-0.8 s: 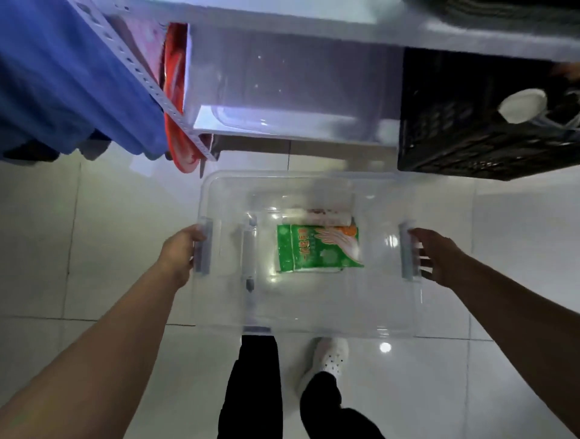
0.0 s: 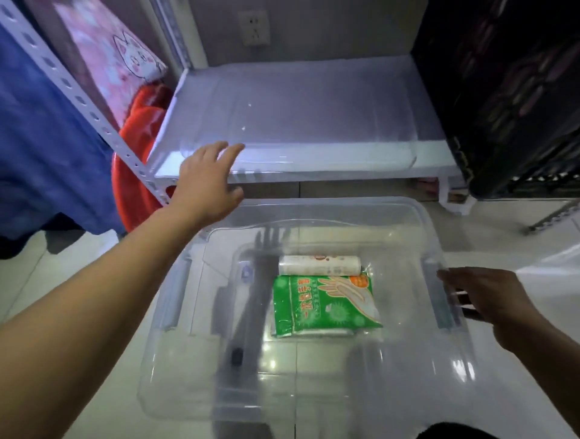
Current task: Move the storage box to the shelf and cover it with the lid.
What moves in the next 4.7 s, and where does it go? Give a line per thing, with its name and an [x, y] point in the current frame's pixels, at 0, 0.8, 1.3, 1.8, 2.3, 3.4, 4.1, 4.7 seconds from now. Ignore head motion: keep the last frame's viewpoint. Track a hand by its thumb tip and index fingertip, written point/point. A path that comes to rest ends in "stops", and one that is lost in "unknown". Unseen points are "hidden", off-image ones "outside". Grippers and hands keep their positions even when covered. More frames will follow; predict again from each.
clear plastic lid: [299, 118] [310, 107] [297, 252] [301, 287] [308, 292] [287, 290] [284, 285] [287, 284]
left hand: [237, 190]/[235, 148] [175, 11]/outside [215, 154]/[208, 133] [178, 282]/[183, 251] [173, 294]/[151, 279] [251, 298]/[248, 258] [268, 305]/[263, 264] [267, 306]/[264, 264]
right hand: [435, 278]/[441, 281] [499, 169]/outside [465, 223]/[467, 227] [421, 285]/[415, 255] [278, 315]/[279, 266] [265, 311]/[266, 279] [426, 298]/[433, 296] [420, 289]/[434, 287]

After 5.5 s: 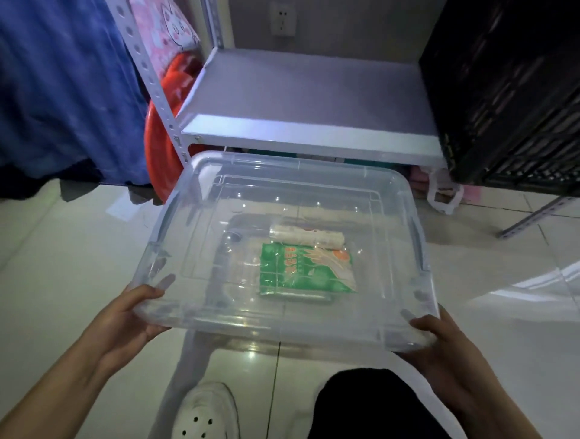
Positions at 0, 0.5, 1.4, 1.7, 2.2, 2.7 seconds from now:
clear plastic storage box: [290, 256] outside [396, 33] [364, 25] [351, 23] [337, 20]
clear plastic lid: [290, 242] [375, 27] outside outside outside outside
left hand: [161, 293]/[171, 261] [70, 144]/[122, 140] [189, 47]/outside outside [231, 1]/outside [226, 44]/outside
right hand: [412, 327]/[405, 290] outside [524, 105]/[506, 89] [496, 24]/outside outside outside

